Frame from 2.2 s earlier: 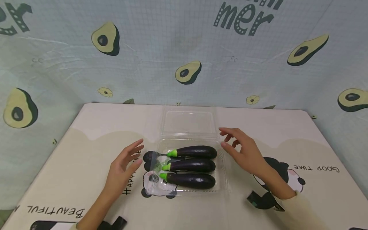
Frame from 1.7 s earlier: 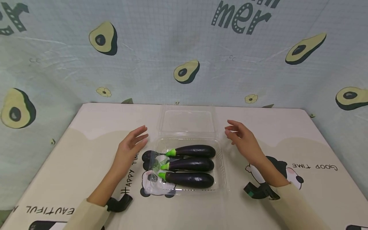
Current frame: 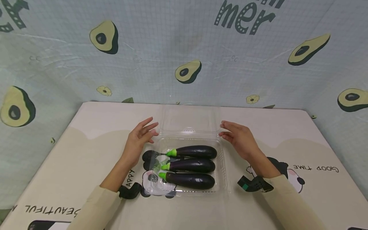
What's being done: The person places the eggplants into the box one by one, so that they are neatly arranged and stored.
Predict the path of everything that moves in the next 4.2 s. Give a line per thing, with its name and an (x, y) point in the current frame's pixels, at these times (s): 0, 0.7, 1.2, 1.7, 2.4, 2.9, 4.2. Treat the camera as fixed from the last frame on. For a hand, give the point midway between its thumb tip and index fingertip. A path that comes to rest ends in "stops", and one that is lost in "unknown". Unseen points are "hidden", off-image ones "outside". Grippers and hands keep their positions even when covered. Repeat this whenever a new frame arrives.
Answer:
clear plastic clamshell box with hinged lid: (188, 147) (187, 141) (189, 139) (188, 141) (188, 148) (187, 153) (187, 160)
left hand: (151, 125) (150, 125) (147, 125) (146, 126) (147, 130) (144, 135) (144, 148)
right hand: (221, 124) (221, 124) (224, 124) (223, 126) (224, 130) (225, 134) (224, 144)

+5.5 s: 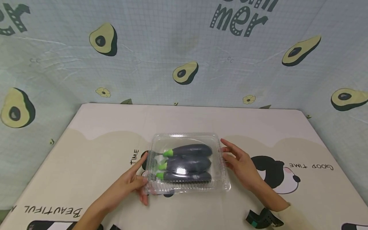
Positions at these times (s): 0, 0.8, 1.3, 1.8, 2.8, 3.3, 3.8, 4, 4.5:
left hand: (145, 164) (145, 167) (148, 172) stops
right hand: (220, 147) (220, 155) (222, 168) (221, 170) stops

